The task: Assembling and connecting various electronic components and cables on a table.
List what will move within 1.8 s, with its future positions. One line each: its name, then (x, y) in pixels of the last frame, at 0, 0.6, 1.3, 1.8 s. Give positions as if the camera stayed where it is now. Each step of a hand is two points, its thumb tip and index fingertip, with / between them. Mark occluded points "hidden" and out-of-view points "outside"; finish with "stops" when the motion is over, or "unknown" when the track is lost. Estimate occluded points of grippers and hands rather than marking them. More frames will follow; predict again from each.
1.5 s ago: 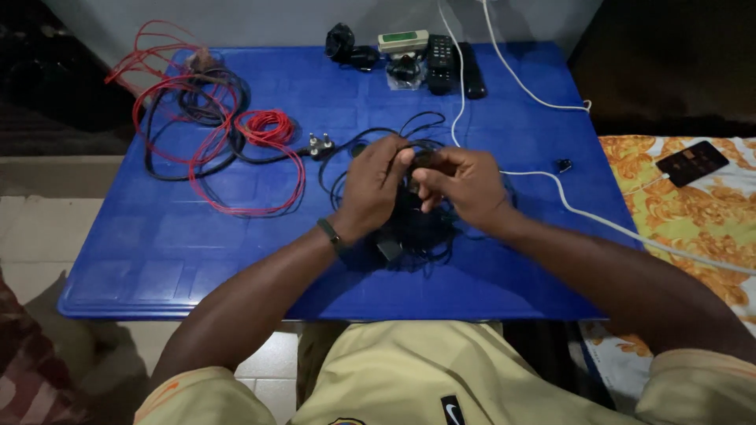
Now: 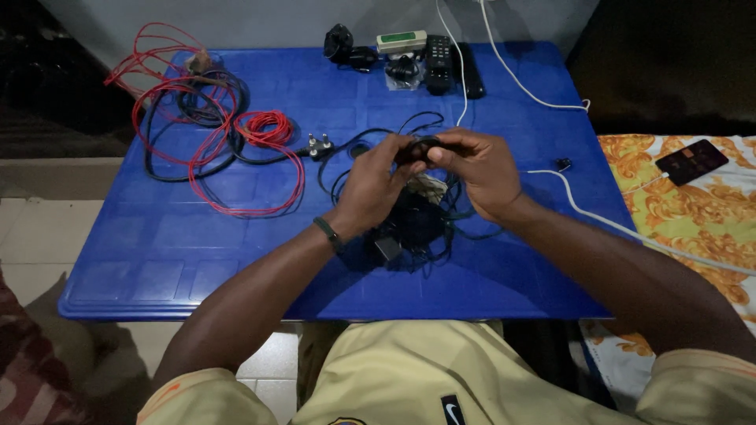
left hand: (424, 166)/(415, 144) (415, 158)/(411, 145) (422, 164)/(418, 154) (411, 148)/(413, 145)
right hand: (435, 153)/(428, 143) (428, 164)/(427, 139) (436, 161)/(436, 157) (446, 147)/(442, 151)

